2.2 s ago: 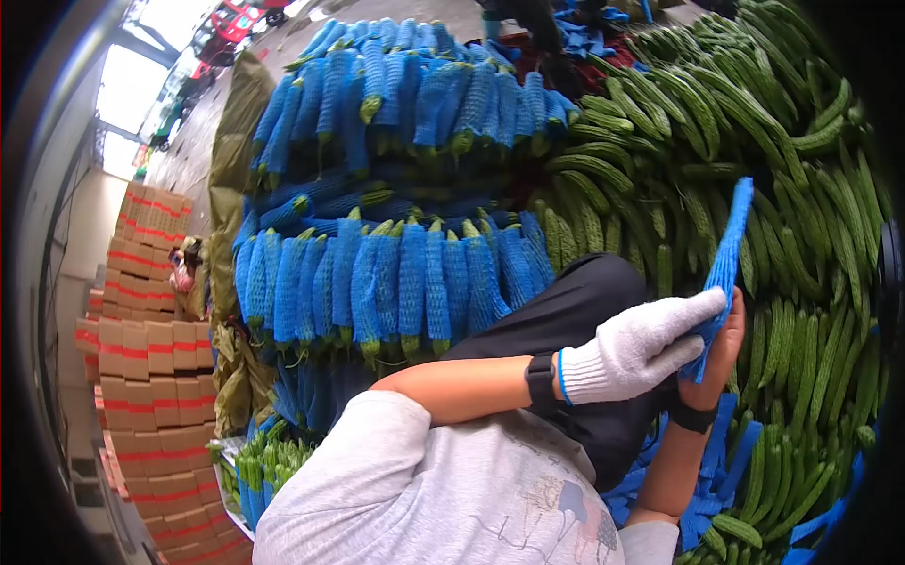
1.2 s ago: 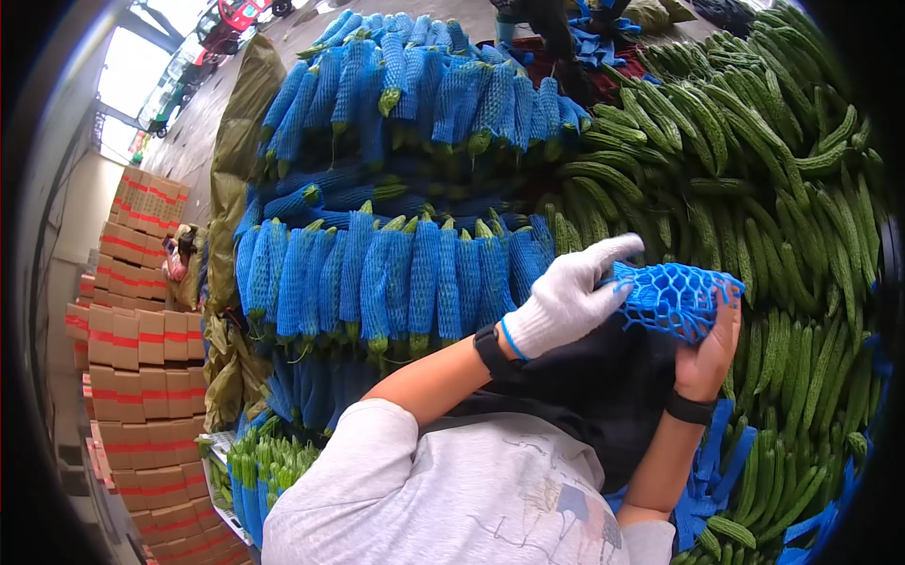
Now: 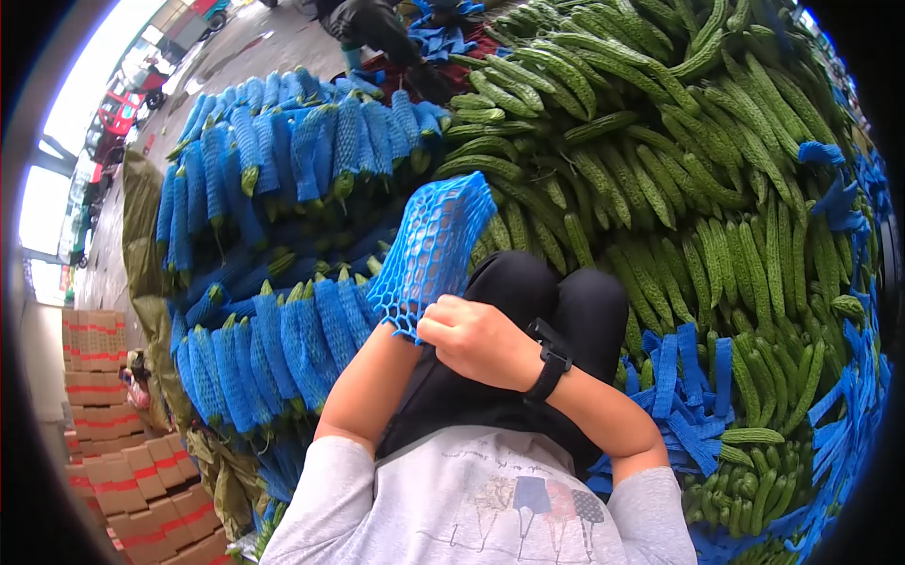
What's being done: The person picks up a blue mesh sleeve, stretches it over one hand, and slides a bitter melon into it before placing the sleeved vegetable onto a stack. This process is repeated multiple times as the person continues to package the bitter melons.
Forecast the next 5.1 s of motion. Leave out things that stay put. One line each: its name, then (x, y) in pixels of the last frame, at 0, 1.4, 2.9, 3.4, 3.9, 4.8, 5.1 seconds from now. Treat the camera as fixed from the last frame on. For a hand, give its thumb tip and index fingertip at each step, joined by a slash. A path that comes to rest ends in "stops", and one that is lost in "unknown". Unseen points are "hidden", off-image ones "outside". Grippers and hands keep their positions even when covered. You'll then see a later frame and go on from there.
blue mesh sleeve: (431, 254) (442, 228) (401, 275) (376, 334) (230, 417) hidden hidden
long green bitter melon: hidden (531, 58) (405, 253) (374, 330) (224, 415) hidden hidden
left hand: (421, 209)/(471, 208) (491, 185)/(457, 148) (400, 356)/(400, 327) (316, 382)/(337, 352) (230, 417)/(225, 384) (273, 468)/(272, 465) (371, 425)/(375, 434)
right hand: (440, 346)/(432, 337) (504, 119)/(506, 87) (419, 193)/(439, 162) (442, 287)/(389, 263) (333, 386)/(277, 363) (655, 252)/(655, 249) (623, 263)/(624, 258)

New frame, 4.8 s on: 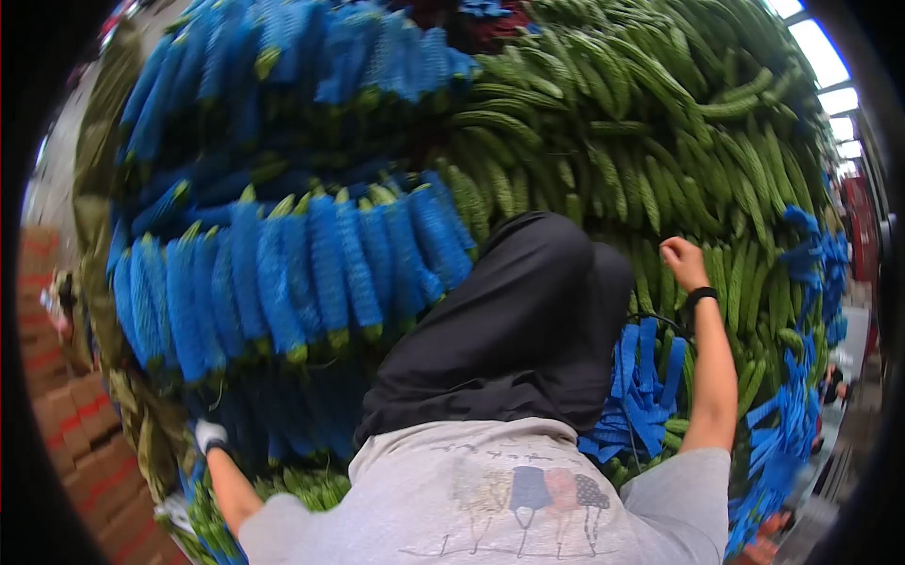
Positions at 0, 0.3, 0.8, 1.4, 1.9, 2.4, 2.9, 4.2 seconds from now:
blue mesh sleeve: hidden hidden hidden (648, 331) (674, 225) (602, 173) (630, 187) (470, 164)
left hand: (212, 422)/(211, 419) (364, 377)/(364, 388) (491, 198)/(490, 193) (503, 201)/(500, 194) (646, 226)/(645, 198) (605, 194)/(616, 157) (604, 238)/(634, 219) (452, 127)/(473, 127)
right hand: (665, 248)/(664, 246) (623, 251)/(624, 247) (618, 350)/(629, 341) (644, 336)/(662, 332) (673, 231)/(674, 218) (625, 198)/(619, 184) (607, 170)/(608, 178) (523, 146)/(535, 132)

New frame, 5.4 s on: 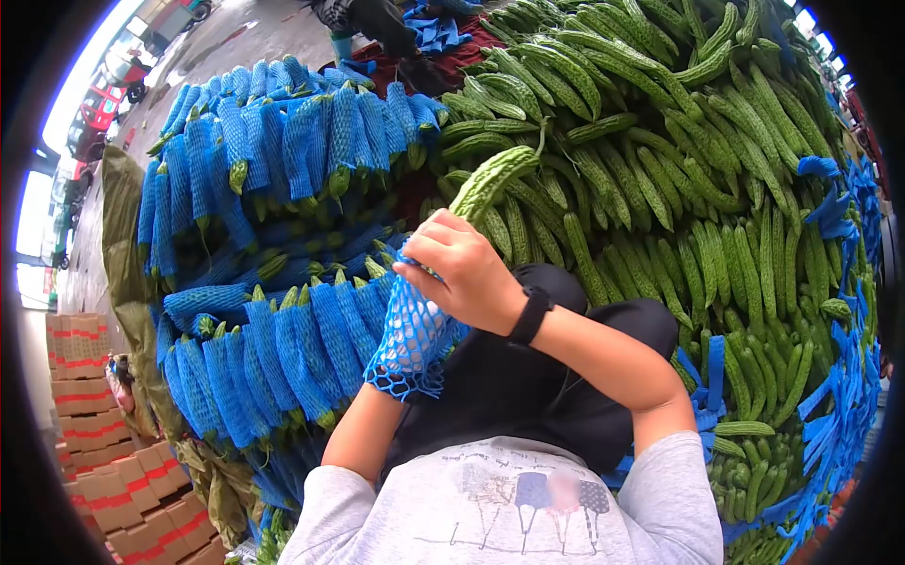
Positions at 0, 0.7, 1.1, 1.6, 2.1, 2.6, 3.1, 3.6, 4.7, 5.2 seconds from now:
blue mesh sleeve: (416, 325) (420, 247) (398, 271) (259, 389) (279, 493) hidden hidden hidden hidden hidden
curved green bitter melon: (474, 198) (426, 237) (414, 264) (290, 358) (284, 493) hidden hidden hidden hidden hidden
blue mesh sleeve: hidden hidden hidden hidden hidden hidden (662, 348) (662, 309) (616, 229) (579, 225)
left hand: (464, 268)/(446, 226) (394, 319)/(388, 290) (359, 333)/(364, 289) (262, 374)/(271, 352) (278, 482)/(278, 486) (310, 482)/(310, 492) (422, 257)/(428, 247) (604, 214)/(605, 209) (576, 238)/(583, 211) (560, 278)/(575, 253)
right hand: (400, 270)/(406, 260) (483, 194)/(494, 190) (468, 241)/(437, 185) (368, 393)/(310, 371) (514, 225)/(507, 219) (688, 259)/(690, 254) (647, 366)/(666, 359) (680, 327)/(680, 321) (659, 215)/(655, 213) (582, 217)/(588, 223)

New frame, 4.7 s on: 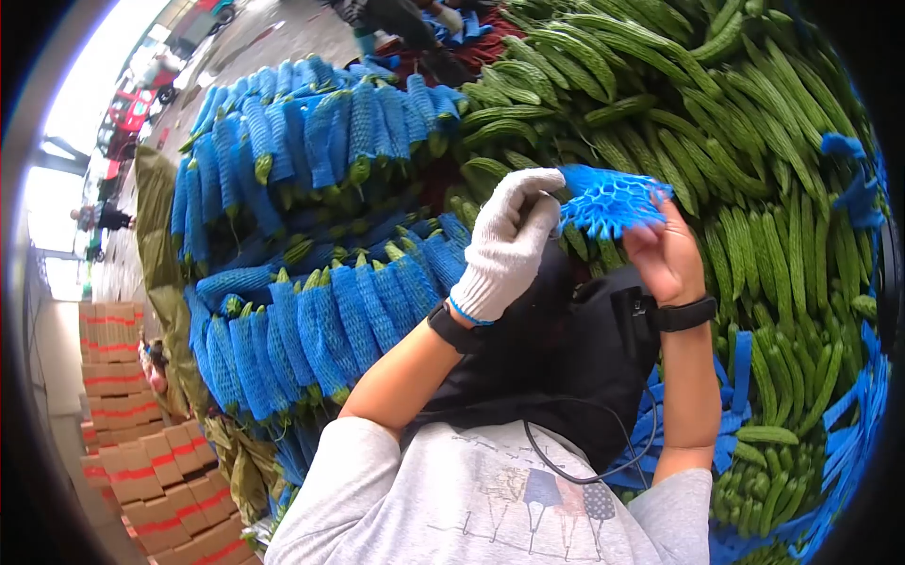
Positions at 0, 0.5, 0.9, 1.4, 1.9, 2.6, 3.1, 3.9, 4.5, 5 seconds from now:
blue mesh sleeve: (608, 201) (560, 195) (511, 175) (428, 167) (424, 223) (398, 258) (404, 307) (383, 285) (379, 260) (291, 242)
long green bitter melon: (606, 242) (606, 242) (606, 242) (606, 242) (606, 242) (577, 109) (404, 201) (371, 259) (358, 270) (260, 256)
left hand: (557, 208)/(562, 180) (537, 247)/(548, 221) (526, 216)/(528, 212) (430, 180)/(443, 166) (400, 177)/(425, 162) (409, 232)/(419, 178) (407, 288)/(391, 228) (362, 319)/(370, 275) (355, 343)/(339, 295) (228, 367)/(232, 318)
right hand: (655, 185)/(651, 183) (558, 184)/(566, 190) (484, 248)/(473, 225) (451, 247)/(442, 234) (597, 252)/(613, 227) (626, 71)/(601, 69) (439, 201)/(430, 187) (409, 183)/(418, 178) (405, 222)/(410, 156) (346, 284)/(324, 235)

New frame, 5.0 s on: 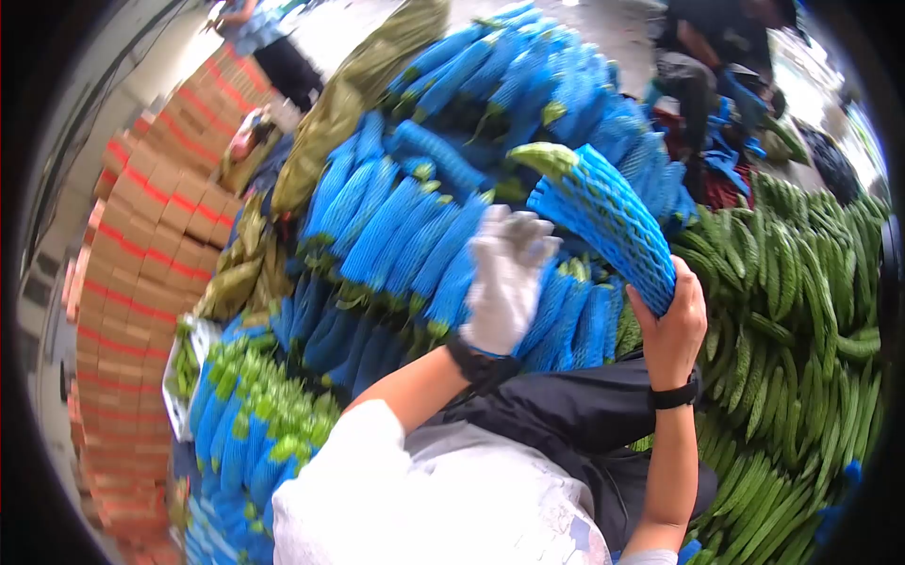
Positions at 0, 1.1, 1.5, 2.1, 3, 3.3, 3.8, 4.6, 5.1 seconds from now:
blue mesh sleeve: hidden hidden hidden (643, 522) (691, 335) (686, 344) (679, 288) (617, 275) (591, 313)
left hand: (484, 242)/(521, 211) (311, 312)/(302, 311) (469, 381)/(458, 386) (685, 303)/(685, 299) (744, 362)/(762, 342) (732, 347)/(747, 327) (691, 316)/(695, 313) (692, 303)/(708, 293) (661, 320)/(669, 312)
right hand: (635, 295)/(670, 258) (810, 500)/(813, 497) (661, 525)/(665, 525) (638, 523)/(644, 524) (756, 363)/(762, 357) (765, 350)/(761, 351) (717, 322)/(727, 318) (712, 354)/(714, 357) (706, 335)/(712, 343)

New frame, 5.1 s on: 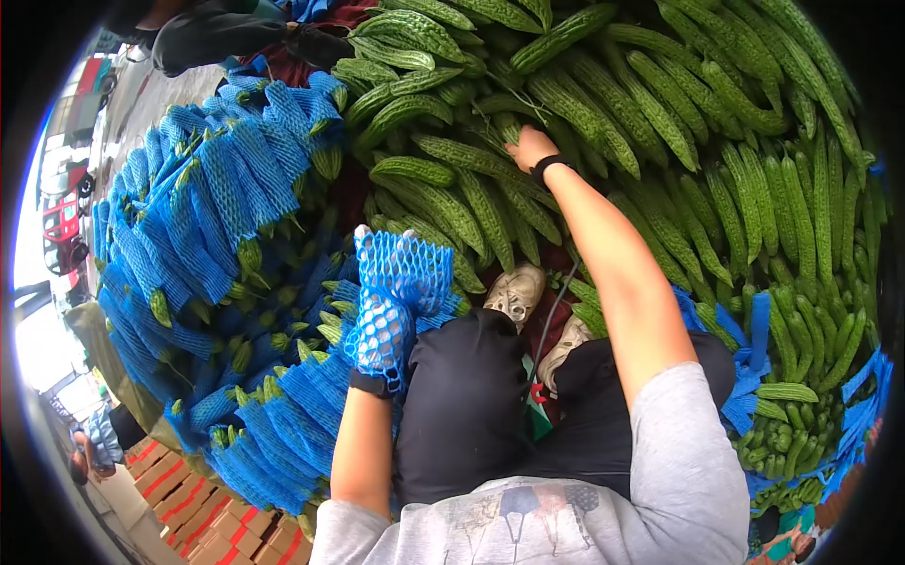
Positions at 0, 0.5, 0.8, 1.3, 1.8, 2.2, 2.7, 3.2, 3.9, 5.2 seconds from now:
blue mesh sleeve: (396, 299) (361, 315) (412, 363) (401, 391) (371, 426) (442, 274) (425, 309) (320, 381) (362, 500) hidden
long pale green bitter melon: (511, 133) (628, 266) (733, 466) (536, 558) (442, 510) (389, 531) (335, 562) (278, 524) (350, 523) hidden
left hand: (408, 289)/(407, 262) (386, 354)/(394, 331) (496, 524)/(471, 493) (497, 506)/(419, 463) (418, 479)/(388, 454) (385, 507)/(353, 508) (341, 540)/(317, 535) (269, 531)/(274, 506) (350, 514)/(345, 519) (361, 404)/(368, 388)
right hand: (504, 147)/(525, 136) (645, 255)/(613, 279) (598, 536)/(593, 460) outside outside (563, 560)/(578, 532) outside (354, 521)/(302, 533) unknown

